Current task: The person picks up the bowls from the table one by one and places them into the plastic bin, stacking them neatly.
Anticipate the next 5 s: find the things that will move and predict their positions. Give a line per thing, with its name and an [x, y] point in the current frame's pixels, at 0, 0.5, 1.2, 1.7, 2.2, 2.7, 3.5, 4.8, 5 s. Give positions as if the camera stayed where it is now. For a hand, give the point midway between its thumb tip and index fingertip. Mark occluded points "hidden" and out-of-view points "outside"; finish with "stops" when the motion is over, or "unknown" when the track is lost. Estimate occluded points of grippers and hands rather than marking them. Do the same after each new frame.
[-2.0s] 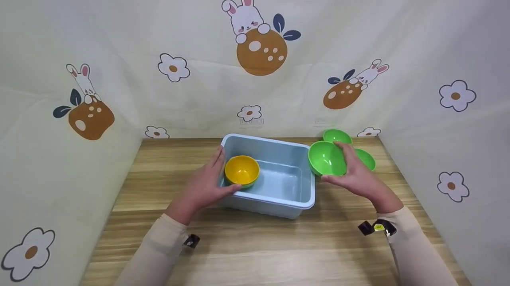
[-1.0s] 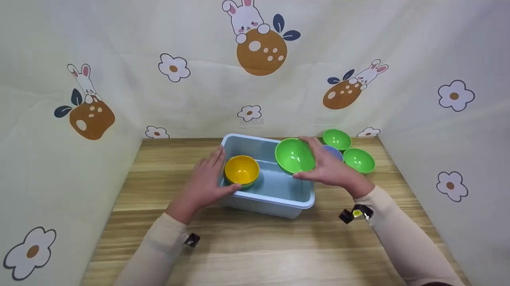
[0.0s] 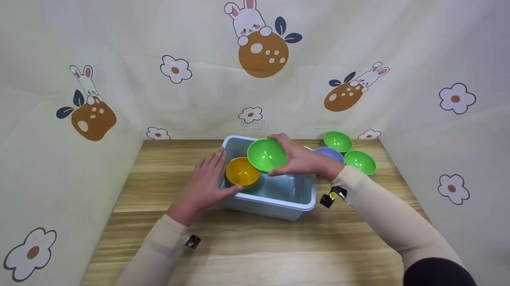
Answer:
green plastic bowl: [266, 155] [256, 152] [246, 158] [241, 163] [241, 166] [241, 168] stops
right hand: [264, 158] [253, 155] [244, 160] [239, 166] [238, 169] [239, 171] [241, 174] [274, 161] [285, 161]

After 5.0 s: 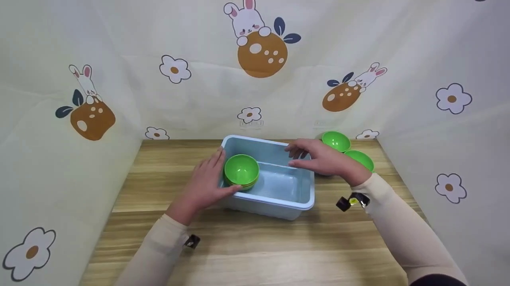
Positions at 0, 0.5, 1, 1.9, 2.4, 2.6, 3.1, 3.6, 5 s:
right hand: [284, 161] [311, 164] [329, 172] [334, 175] [355, 168] [362, 166] stops

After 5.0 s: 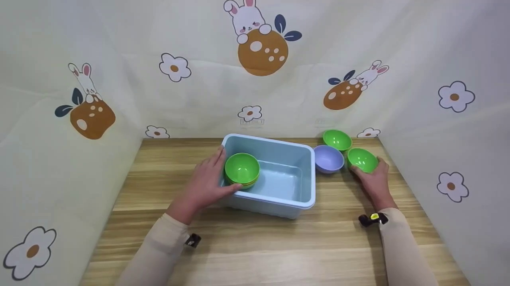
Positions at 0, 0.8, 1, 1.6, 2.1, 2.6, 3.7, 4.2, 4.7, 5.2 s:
green plastic bowl: [363, 160] [356, 156] [352, 154] [342, 151] [334, 148] [320, 146] [285, 145] [268, 143] [256, 145] [247, 155]
right hand: [362, 164] [356, 160] [353, 158] [343, 154] [334, 151] [320, 149] [284, 147] [268, 146] [256, 147] [247, 157]

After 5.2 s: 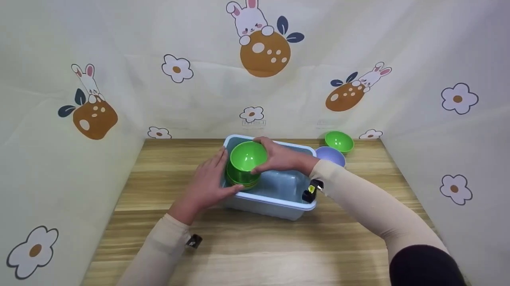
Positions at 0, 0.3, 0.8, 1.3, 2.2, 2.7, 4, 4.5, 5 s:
green plastic bowl: [249, 156] [245, 158] [242, 163] stops
right hand: [249, 158] [245, 160] [242, 166] [242, 167] [243, 170] [247, 167] [314, 154] [326, 158] [330, 160]

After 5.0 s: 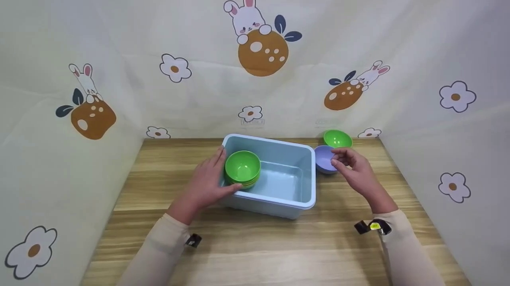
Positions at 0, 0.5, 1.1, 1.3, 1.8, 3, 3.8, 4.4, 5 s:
lavender plastic bowl: [326, 159] [326, 159] [328, 158] [328, 158] [327, 158] [330, 155] [336, 146] [328, 144] [316, 144]
right hand: [329, 159] [334, 158] [329, 160] [327, 161] [325, 160] [330, 159] [337, 150] [327, 148] [315, 148]

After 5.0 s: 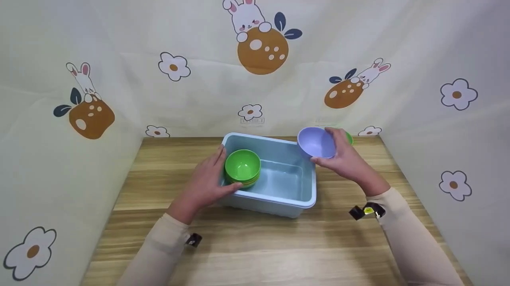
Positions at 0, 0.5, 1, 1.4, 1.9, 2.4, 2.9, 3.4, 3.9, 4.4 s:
lavender plastic bowl: [316, 143] [306, 143] [296, 144] [284, 143] [268, 144] [256, 144] [247, 151] [243, 155] [241, 159] [242, 160]
right hand: [315, 146] [305, 146] [294, 148] [283, 147] [268, 147] [255, 146] [247, 151] [239, 156] [237, 160] [237, 161]

